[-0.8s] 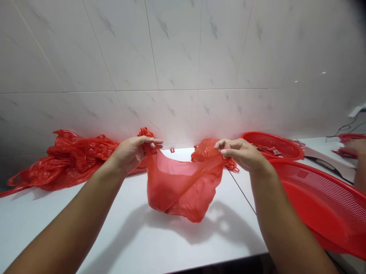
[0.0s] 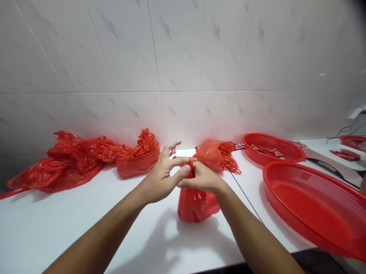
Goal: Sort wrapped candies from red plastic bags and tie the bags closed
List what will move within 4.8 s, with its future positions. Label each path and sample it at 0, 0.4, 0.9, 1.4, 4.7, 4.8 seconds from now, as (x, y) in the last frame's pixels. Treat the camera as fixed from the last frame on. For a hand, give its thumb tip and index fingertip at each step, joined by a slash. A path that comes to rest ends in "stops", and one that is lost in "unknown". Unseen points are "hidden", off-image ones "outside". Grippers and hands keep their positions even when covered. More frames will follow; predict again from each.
filled red plastic bag: (196, 200) (200, 208) (193, 205) (189, 209) hidden hidden
red bag stuffed with plastic bags: (138, 158) (138, 158) (138, 158) (138, 158) (146, 149) (147, 149)
left hand: (189, 166)/(193, 165) (182, 173)/(178, 178) (189, 189)/(187, 174) (175, 179)/(175, 188) (136, 113)/(135, 118) (134, 111)/(134, 117)
right hand: (177, 180)/(174, 166) (182, 163)/(179, 177) (185, 186)/(182, 187) (190, 182)/(195, 186) (198, 182)/(200, 184) (198, 182)/(200, 184)

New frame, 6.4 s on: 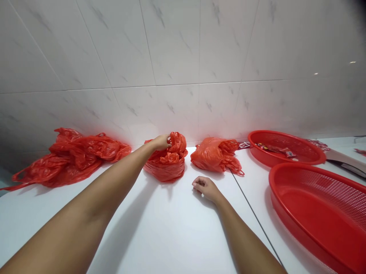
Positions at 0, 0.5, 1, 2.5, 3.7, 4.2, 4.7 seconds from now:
red bag stuffed with plastic bags: (166, 161) (163, 160) (154, 161) (142, 155) (134, 150) stops
thin red plastic bag: hidden (170, 138) (160, 131) (201, 169) (188, 185) (181, 193) (191, 190)
left hand: (173, 145)/(174, 138) (166, 128)/(166, 133) (157, 117)/(159, 118) (156, 167)/(159, 159) (167, 181)/(164, 187) (179, 197)/(173, 202) (175, 215)/(170, 203)
right hand: (192, 185)/(194, 187) (192, 186)/(194, 187) (192, 187)/(194, 188) (228, 167)/(222, 172) (223, 166)/(218, 167) (190, 190)/(184, 189) (191, 206)/(192, 189)

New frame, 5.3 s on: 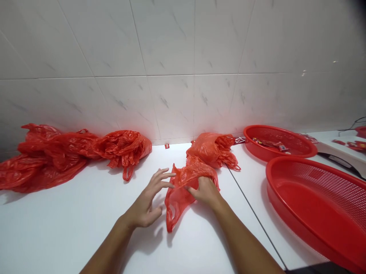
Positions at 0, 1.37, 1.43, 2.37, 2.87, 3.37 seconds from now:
thin red plastic bag: (188, 186) (185, 180) (186, 180) (186, 201) (193, 196) (192, 198)
left hand: (164, 205)/(170, 192) (171, 201)/(176, 197) (172, 202)/(176, 196) unknown
right hand: (187, 186)/(189, 180) (191, 182)/(192, 181) (191, 183)/(191, 180) (193, 202)/(196, 190) (222, 139)/(224, 144) (223, 158)/(225, 167)

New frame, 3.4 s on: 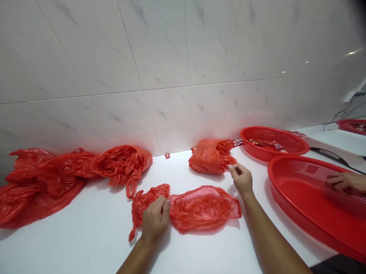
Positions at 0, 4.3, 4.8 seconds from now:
thin red plastic bag: (203, 209) hidden (200, 202)
small round red basket: (274, 144) (252, 147) (253, 146)
bunch of wrapped candies: (268, 145) (251, 149) (246, 144)
right hand: (228, 165)/(230, 173) (246, 145)/(246, 144) unknown

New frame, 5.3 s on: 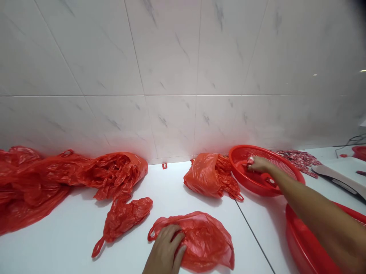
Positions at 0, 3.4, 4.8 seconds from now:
thin red plastic bag: (197, 241) (193, 236) (190, 246)
bunch of wrapped candies: (251, 161) (192, 240) (195, 236)
left hand: (181, 246)/(185, 236) (181, 252)/(183, 226) (178, 260)/(187, 253)
right hand: (248, 165)/(251, 165) (248, 164)/(249, 163) (210, 218)/(204, 215)

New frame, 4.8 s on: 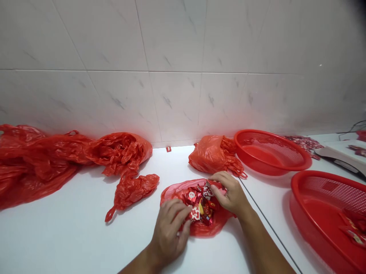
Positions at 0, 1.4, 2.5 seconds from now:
thin red plastic bag: (196, 208) (189, 230) outside
bunch of wrapped candies: (200, 203) (191, 217) hidden
left hand: (185, 219)/(194, 212) (165, 192)/(173, 171) (182, 243)/(180, 208)
right hand: (214, 186)/(209, 182) (189, 203)/(188, 162) (182, 195)/(175, 217)

